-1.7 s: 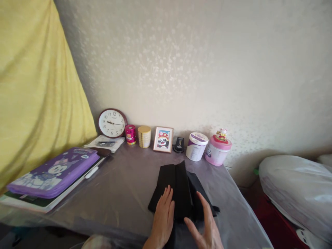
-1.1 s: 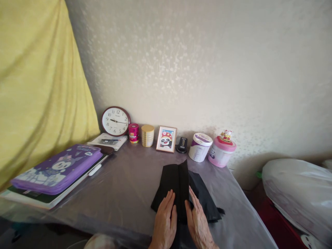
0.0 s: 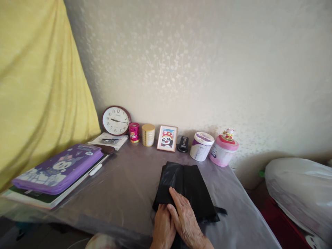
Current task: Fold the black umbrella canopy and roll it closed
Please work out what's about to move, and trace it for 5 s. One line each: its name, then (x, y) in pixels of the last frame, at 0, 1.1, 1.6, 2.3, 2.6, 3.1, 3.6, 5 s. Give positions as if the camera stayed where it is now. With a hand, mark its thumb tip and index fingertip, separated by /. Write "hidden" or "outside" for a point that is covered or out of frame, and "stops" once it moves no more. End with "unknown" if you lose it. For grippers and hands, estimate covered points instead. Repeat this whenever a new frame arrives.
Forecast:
left hand: (173, 209)/(176, 205) (178, 184)/(181, 178) (171, 181)/(173, 174) (179, 206)/(179, 192) (176, 209)/(177, 193) (175, 208)/(177, 195) (171, 208)/(174, 197) (170, 193)/(172, 182)
right hand: (172, 206)/(170, 190) (171, 210)/(165, 211) (171, 211)/(165, 211) (212, 203)/(215, 191) (202, 208)/(207, 195) (193, 203)/(194, 194) (176, 194)/(174, 187) (173, 213)/(168, 213)

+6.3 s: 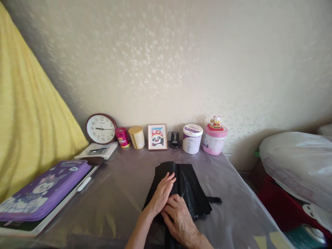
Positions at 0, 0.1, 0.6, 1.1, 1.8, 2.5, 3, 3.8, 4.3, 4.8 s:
left hand: (172, 184)/(178, 178) (170, 186)/(176, 179) (170, 204)/(172, 189) unknown
right hand: (163, 211)/(160, 214) (163, 213)/(160, 216) (195, 195)/(193, 187) (199, 195)/(201, 185) (182, 192)/(181, 183) (161, 200)/(161, 185) (163, 202)/(156, 202) (167, 176)/(164, 170) (163, 177)/(159, 174) (161, 221)/(153, 218)

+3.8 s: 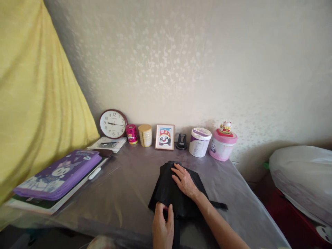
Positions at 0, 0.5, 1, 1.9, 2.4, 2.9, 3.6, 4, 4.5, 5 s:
left hand: (170, 204)/(169, 213) (170, 205)/(169, 213) (165, 206)/(166, 203) (183, 212)/(174, 192) (181, 209)/(173, 192) (180, 209)/(173, 192) (180, 209)/(173, 192) (180, 209)/(173, 192) stops
right hand: (174, 176)/(171, 169) (170, 176)/(166, 173) (167, 217)/(160, 214) (202, 192)/(201, 184) (204, 193)/(204, 185) (204, 193)/(204, 186) (205, 192)/(204, 186) (206, 193)/(206, 186) (206, 194)/(203, 183) (190, 194)/(190, 185)

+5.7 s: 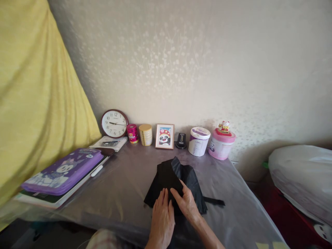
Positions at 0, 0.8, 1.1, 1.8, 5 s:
black folding umbrella: (177, 188) (177, 188) (177, 189) (175, 189) (187, 191)
left hand: (169, 203)/(168, 191) (174, 201)/(177, 196) (178, 194)/(182, 189) (180, 205)/(178, 187) (175, 222)/(165, 192)
right hand: (171, 188)/(170, 180) (166, 209)/(161, 206) (171, 221)/(165, 226) (174, 177)/(168, 171) (205, 185)/(201, 181)

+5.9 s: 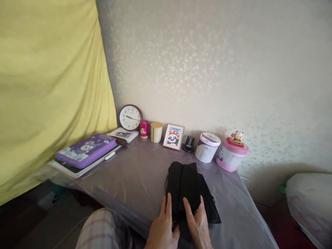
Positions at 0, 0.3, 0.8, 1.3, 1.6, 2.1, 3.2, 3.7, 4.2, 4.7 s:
black folding umbrella: (188, 194) (187, 193) (184, 193) (183, 194) stops
left hand: (173, 228)/(168, 195) (171, 229)/(169, 195) (169, 230)/(169, 196) (171, 226)/(169, 202) (164, 203)/(165, 211) (177, 180)/(182, 179) (177, 183)/(184, 185) (177, 186)/(184, 187) (178, 201)/(182, 188) (176, 205)/(177, 188)
right hand: (186, 201)/(191, 191) (183, 190)/(184, 183) (171, 187)/(169, 179) (166, 192)/(161, 190) (164, 198)/(159, 200) (164, 199)/(159, 200) (163, 204)/(158, 203) (162, 215)/(155, 212) (198, 204)/(195, 195) (203, 204)/(208, 193)

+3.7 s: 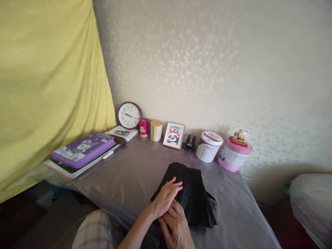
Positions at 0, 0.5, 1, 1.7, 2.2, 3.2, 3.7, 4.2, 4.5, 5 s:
left hand: (177, 189)/(185, 189) (178, 204)/(182, 190) (177, 208)/(177, 190) unknown
right hand: (161, 219)/(154, 216) (200, 209)/(196, 199) (204, 208)/(210, 196) (200, 213)/(202, 205) (197, 213)/(195, 212) (178, 186)/(173, 184) (176, 187)/(170, 188) (171, 198)/(167, 189) (171, 198)/(164, 193) (166, 207)/(161, 197)

